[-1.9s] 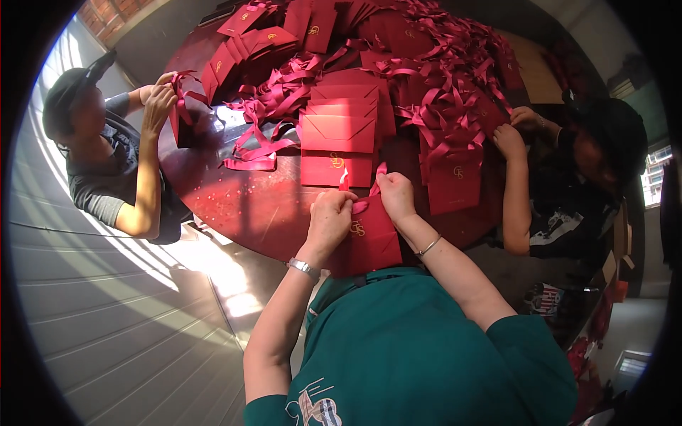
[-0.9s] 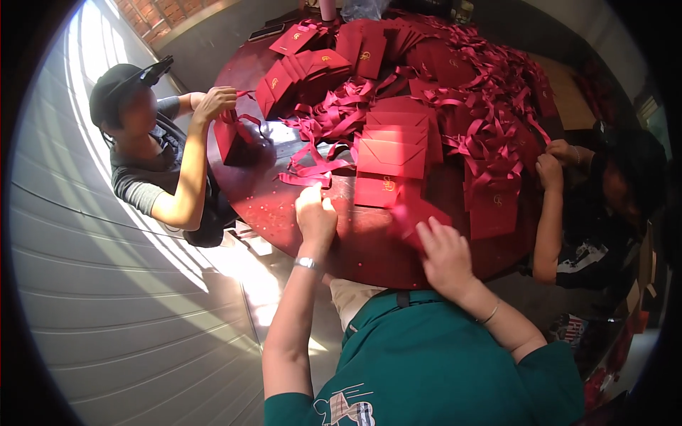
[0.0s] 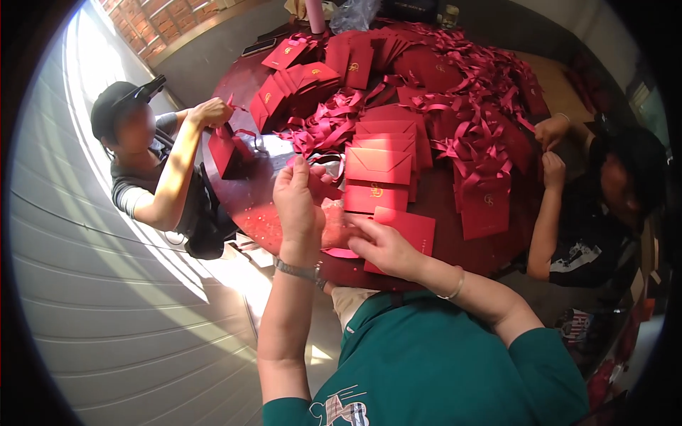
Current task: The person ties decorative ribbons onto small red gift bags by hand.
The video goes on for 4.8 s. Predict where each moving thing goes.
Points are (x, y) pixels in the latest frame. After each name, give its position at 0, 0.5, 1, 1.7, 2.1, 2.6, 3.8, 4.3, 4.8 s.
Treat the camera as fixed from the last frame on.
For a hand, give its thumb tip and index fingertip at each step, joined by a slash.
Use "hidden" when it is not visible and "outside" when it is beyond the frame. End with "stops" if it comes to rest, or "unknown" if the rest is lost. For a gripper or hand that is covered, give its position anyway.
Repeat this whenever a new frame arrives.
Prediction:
red gift bag with gold logo: (403, 239) (402, 247) (404, 245) (395, 250) (390, 244) (413, 247) (414, 250) (423, 255) (404, 263)
pink satin ribbon: (318, 186) (368, 194) (452, 196) (464, 218) (470, 229) (470, 229) (470, 229) (460, 233) (446, 231)
pink satin ribbon: (341, 252) (341, 252) (341, 252) (365, 219) (377, 201) (392, 202) hidden hidden hidden
left hand: (295, 156)/(303, 163) (342, 178)/(350, 182) (377, 234)/(367, 226) (373, 236)/(376, 222) (369, 217)/(370, 190) (486, 234)/(485, 162) (382, 239)/(388, 221) (387, 239)/(393, 221) (387, 248)/(393, 227)
right hand: (350, 246)/(344, 226) (410, 188)/(406, 184) (463, 202)/(460, 197) (407, 201)/(405, 198) (470, 209)/(504, 170) (492, 223)/(525, 173) (485, 287)/(490, 276) (438, 253)/(439, 243) (440, 251)/(442, 247)

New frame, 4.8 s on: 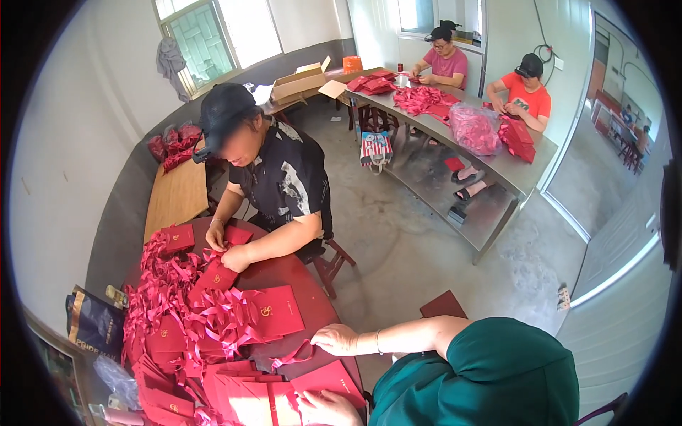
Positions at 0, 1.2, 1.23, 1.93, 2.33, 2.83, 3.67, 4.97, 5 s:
red gift bag with gold logo: (325, 389) (341, 373) (341, 373) (322, 387) (317, 384) (316, 393) (317, 398) (321, 392) (322, 391)
pink satin ribbon: (294, 356) (310, 352) (309, 352) (279, 362) (296, 359) (272, 384) (268, 391) (276, 360) (277, 359)
left hand: (323, 393)/(304, 393) (323, 392)/(306, 394) (323, 392)/(306, 393) (323, 395)/(306, 397) (321, 394)/(303, 395) (305, 393)/(300, 393) (304, 390)/(306, 385) (302, 400)/(303, 396) (303, 401)/(304, 397)
right hand: (318, 344)/(314, 342) (316, 350)/(313, 346) (317, 349)/(313, 345) (297, 342)/(293, 343) (275, 364)/(273, 362) (301, 380)/(296, 376) (302, 382)/(300, 381) (316, 396)/(302, 392) (317, 397)/(302, 392)

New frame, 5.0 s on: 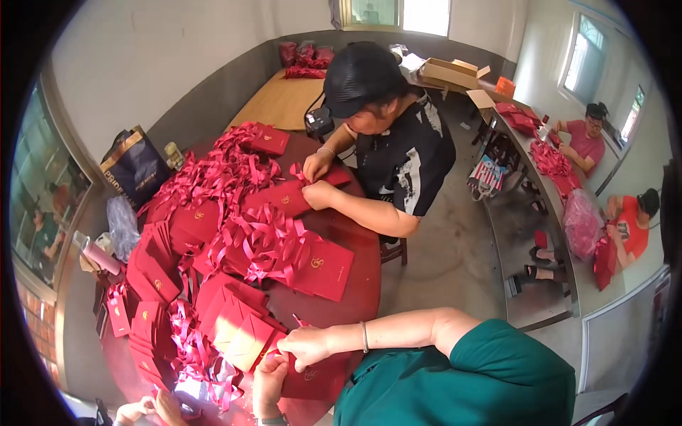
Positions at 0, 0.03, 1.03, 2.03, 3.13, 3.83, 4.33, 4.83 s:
pink satin ribbon: (299, 323) (300, 323) (285, 353) (338, 344) (327, 370) (304, 354) (304, 356) (302, 361)
left hand: (285, 363)/(289, 359) (285, 363)/(289, 360) (262, 362)/(262, 362) (289, 384)/(280, 377) (291, 382)/(284, 376) (295, 382)/(287, 377) (292, 375)/(295, 381) (291, 376)/(294, 380)
right hand: (303, 369)/(292, 357) (303, 371)/(293, 358) (296, 353)/(301, 351) (351, 314)/(341, 314) (381, 393)/(373, 390) (317, 380)/(315, 376) (304, 375)/(305, 372) (302, 374)/(304, 373)

